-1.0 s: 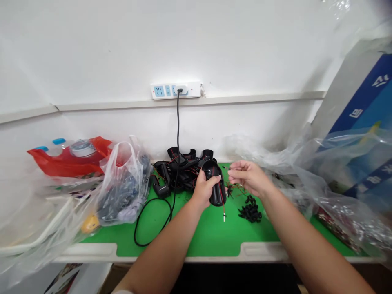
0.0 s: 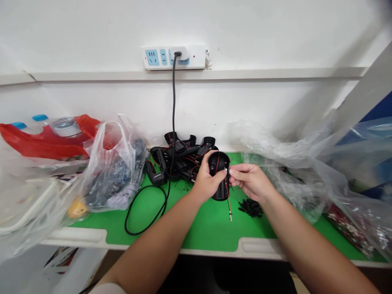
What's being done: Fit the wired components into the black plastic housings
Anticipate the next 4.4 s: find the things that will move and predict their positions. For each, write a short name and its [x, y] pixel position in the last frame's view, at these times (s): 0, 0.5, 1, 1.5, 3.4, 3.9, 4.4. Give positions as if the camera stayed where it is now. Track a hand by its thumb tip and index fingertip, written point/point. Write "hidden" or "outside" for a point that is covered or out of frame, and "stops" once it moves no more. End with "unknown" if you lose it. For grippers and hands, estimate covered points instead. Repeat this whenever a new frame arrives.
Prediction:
black plastic housing with wires: [219, 176] [215, 173] [216, 176] [223, 183] hidden hidden hidden
black plastic housing with wires: [174, 141] [174, 141] [174, 141] [174, 141] [168, 140] [227, 151] [222, 178]
left hand: [227, 171]/[218, 152] [222, 170]/[214, 152] [224, 173]/[217, 155] [232, 177]/[227, 165] unknown
right hand: [231, 172]/[229, 170] [224, 174]/[220, 181] [226, 179]/[219, 179] [237, 164]/[231, 150] [170, 140]/[177, 140] [231, 165]/[230, 165] [254, 189]/[248, 193]

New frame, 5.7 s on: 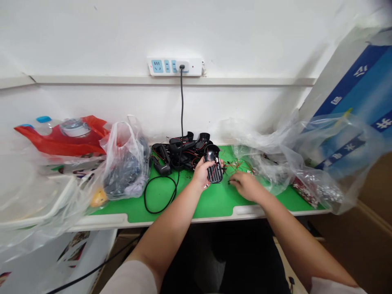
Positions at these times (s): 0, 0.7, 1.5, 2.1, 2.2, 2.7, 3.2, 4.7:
left hand: [215, 163]/[215, 157] [220, 163]/[216, 160] [220, 165]/[212, 155] [220, 164]/[211, 154] [220, 165]/[211, 154] [220, 165]/[211, 153] [218, 164]/[210, 152] [229, 174]/[224, 157]

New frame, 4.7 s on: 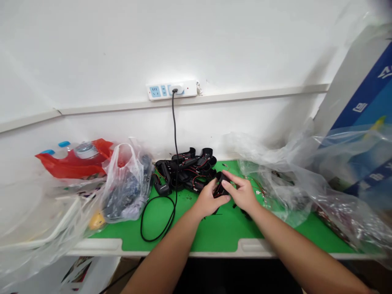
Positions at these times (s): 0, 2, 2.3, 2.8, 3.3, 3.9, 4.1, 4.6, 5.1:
black plastic housing with wires: [205, 158] [211, 153] [215, 179] [210, 179] [210, 179] [209, 179] [211, 180] [214, 190] [211, 193]
right hand: [224, 182]/[222, 171] [233, 143]/[224, 134] [231, 169]/[220, 156] [232, 190]/[229, 192] [215, 209]/[216, 219] [222, 205]/[223, 214] [221, 208]/[223, 216] [254, 195]/[250, 195] [237, 204]/[237, 207]

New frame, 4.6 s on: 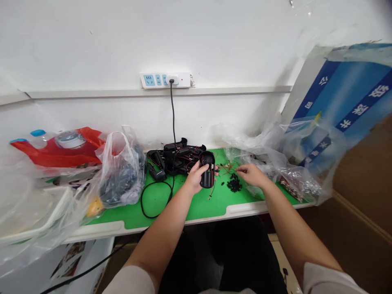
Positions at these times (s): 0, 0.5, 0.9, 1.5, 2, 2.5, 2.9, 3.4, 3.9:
black plastic housing with wires: [207, 169] [205, 172] [204, 173] [207, 174] [209, 175] [206, 174] [206, 176] [207, 177] [211, 179]
left hand: [209, 166]/[210, 161] [210, 168]/[207, 165] [211, 168]/[204, 160] [213, 170]/[207, 160] [215, 172]/[208, 158] [210, 171]/[205, 159] [211, 173]/[208, 162] [211, 173]/[207, 163] [218, 176]/[216, 170]
right hand: [237, 173]/[234, 174] [224, 182]/[224, 184] [217, 171]/[214, 170] [218, 171]/[218, 169] [217, 174]/[217, 172] [212, 174]/[209, 179] [213, 178]/[208, 177] [213, 178]/[208, 177] [221, 164]/[214, 155]

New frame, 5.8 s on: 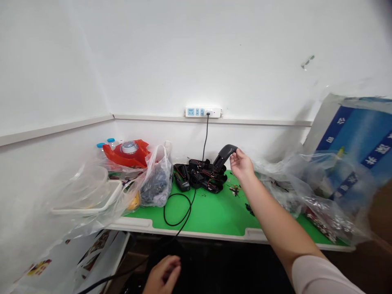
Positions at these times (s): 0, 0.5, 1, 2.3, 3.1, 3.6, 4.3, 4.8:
black plastic housing with wires: [224, 156] [242, 184] [229, 182] [233, 192] stops
left hand: [178, 271]/[180, 263] [250, 185]/[241, 172] [231, 179]/[230, 175] [239, 189]/[233, 181] [241, 191]/[235, 181] stops
right hand: [237, 149]/[240, 150] [247, 171]/[250, 165] [236, 204]/[235, 209] [248, 201]/[251, 205] [246, 192]/[245, 197] [244, 194]/[242, 191] [246, 191]/[245, 191] [245, 191]/[244, 191]

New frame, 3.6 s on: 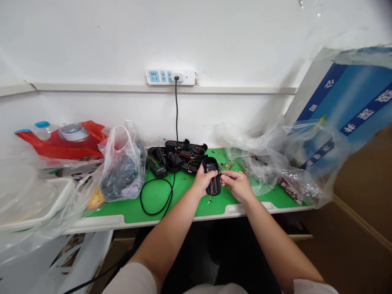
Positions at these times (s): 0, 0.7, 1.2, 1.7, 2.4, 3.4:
right hand: [222, 177]/[221, 173] [224, 174]/[223, 173] [223, 173]/[222, 173] [221, 173]/[221, 173] [219, 178]/[216, 183] [221, 181]/[216, 183]

